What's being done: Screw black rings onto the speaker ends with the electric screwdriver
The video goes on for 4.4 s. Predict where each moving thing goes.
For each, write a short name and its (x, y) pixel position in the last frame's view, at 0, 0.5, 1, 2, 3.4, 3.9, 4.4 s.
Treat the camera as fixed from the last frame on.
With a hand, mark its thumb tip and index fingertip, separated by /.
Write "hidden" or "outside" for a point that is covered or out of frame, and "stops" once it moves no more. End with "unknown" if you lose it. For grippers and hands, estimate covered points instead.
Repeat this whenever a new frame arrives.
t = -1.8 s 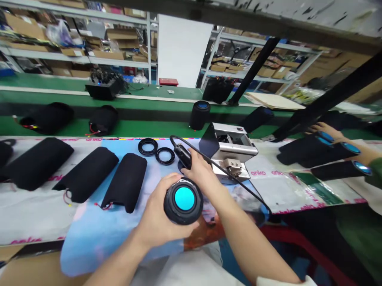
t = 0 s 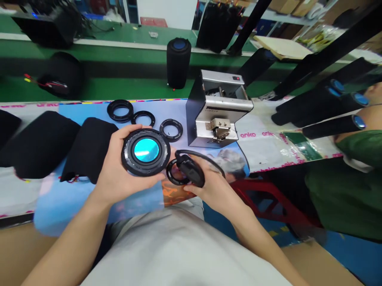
black electric screwdriver: (191, 170) (237, 139) (195, 146) (191, 146) hidden hidden hidden
black cylindrical speaker: (146, 153) (155, 158) (158, 159) (157, 160) (192, 151) stops
black plastic ring: (177, 172) (189, 146) (165, 156) (161, 158) (190, 150) stops
left hand: (165, 174)/(142, 126) (170, 179)/(153, 131) (173, 188)/(153, 133) (179, 199)/(150, 129) (207, 170)/(193, 130) (209, 171)/(194, 130) (210, 173)/(195, 125)
right hand: (188, 185)/(183, 155) (184, 166)/(202, 130) (164, 175)/(179, 134) (160, 176)/(171, 140) unknown

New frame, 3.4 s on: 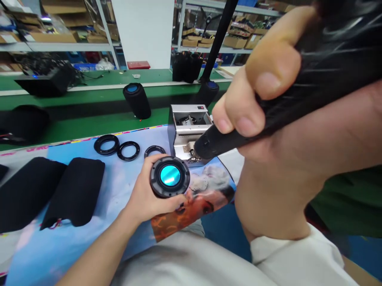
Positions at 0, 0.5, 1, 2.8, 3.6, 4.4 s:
black electric screwdriver: hidden hidden (270, 96) hidden (276, 109) hidden
black cylindrical speaker: (170, 177) (173, 177) (170, 176) (183, 168) (181, 169) (174, 173)

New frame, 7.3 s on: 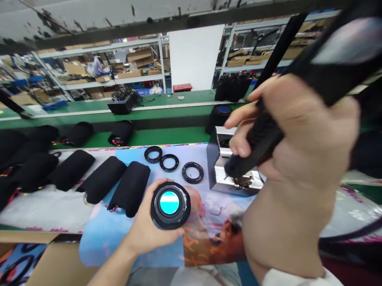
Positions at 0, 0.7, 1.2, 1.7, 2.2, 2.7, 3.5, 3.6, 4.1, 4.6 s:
black electric screwdriver: (292, 99) (189, 167) (227, 213) (238, 217) (228, 214) (198, 205) (215, 201) (217, 200) (212, 205) (203, 194)
black cylindrical speaker: (171, 206) (170, 206) (171, 209) (170, 207) (174, 208) (178, 208) (187, 206) (187, 204) (185, 205) (181, 205)
black plastic ring: (192, 172) (186, 175) (213, 215) (211, 216) (211, 213) (176, 206) (178, 206) (182, 204) (180, 204) (178, 205)
left hand: (186, 228)/(167, 181) (182, 232)/(164, 183) (181, 233)/(161, 185) (188, 248)/(165, 181) (187, 242)/(173, 178) (200, 243)/(184, 181) (199, 243)/(183, 182) (199, 243)/(184, 182) (198, 240)/(181, 180) (200, 256)/(173, 174)
right hand: (265, 73)/(258, 105) (189, 179)/(194, 165) (214, 229)/(224, 201) (217, 232)/(223, 204) (215, 230)/(216, 199) (188, 224)/(185, 193) unknown

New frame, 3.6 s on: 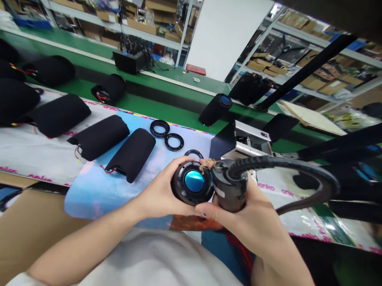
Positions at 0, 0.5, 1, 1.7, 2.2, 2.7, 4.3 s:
black electric screwdriver: (229, 185) (221, 188) (218, 177) (279, 187) outside outside hidden
black cylindrical speaker: (192, 183) (190, 183) (192, 182) (190, 178) (187, 178) (219, 180) (221, 178)
black plastic ring: (194, 181) (192, 181) (192, 181) (190, 177) (188, 176) (220, 178) (223, 177)
left hand: (209, 217)/(200, 161) (206, 214)/(196, 160) (209, 228)/(191, 151) (202, 204)/(193, 158) (197, 198)/(191, 156) (229, 198)/(222, 163) (233, 200)/(224, 155)
right hand: (198, 200)/(206, 172) (195, 195)/(206, 170) (197, 202)/(200, 170) (234, 200)/(239, 174) (334, 166)/(320, 164) outside/(340, 149) unknown

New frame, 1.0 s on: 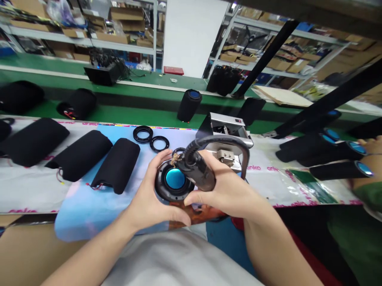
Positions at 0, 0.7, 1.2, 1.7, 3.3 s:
black electric screwdriver: (198, 170) (246, 167) (324, 149) (353, 109) hidden
black cylindrical speaker: (174, 180) (172, 177) (171, 177) (201, 172) (203, 170)
black plastic ring: (175, 179) (172, 176) (171, 175) (202, 171) (203, 169)
left hand: (195, 219)/(170, 151) (187, 199)/(174, 157) (183, 194)/(172, 155) (213, 187)/(203, 156) (216, 188)/(202, 148)
right hand: (181, 198)/(182, 167) (210, 188)/(213, 162) (280, 138)/(276, 139) (328, 94)/(287, 123) unknown

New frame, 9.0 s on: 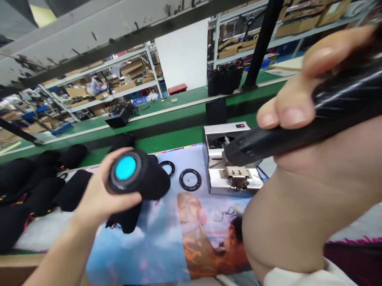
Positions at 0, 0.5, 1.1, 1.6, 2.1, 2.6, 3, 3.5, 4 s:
black electric screwdriver: (310, 115) (184, 169) (194, 194) (200, 213) (204, 217) (198, 194) (186, 204) (194, 207) (199, 216)
black cylindrical speaker: (138, 175) (160, 214) (161, 220) (150, 213) (146, 218) (163, 214) (169, 215) (173, 216) (172, 218)
black plastic ring: (190, 180) (190, 180) (199, 202) (196, 217) (198, 226) (180, 203) (173, 211) (179, 211) (179, 213)
left hand: (145, 192)/(130, 151) (167, 231)/(146, 192) (175, 230)/(149, 196) (165, 227)/(142, 188) (166, 242)/(140, 185) (183, 234)/(157, 192) (188, 245)/(156, 188) (193, 242)/(158, 194) (194, 248)/(157, 194)

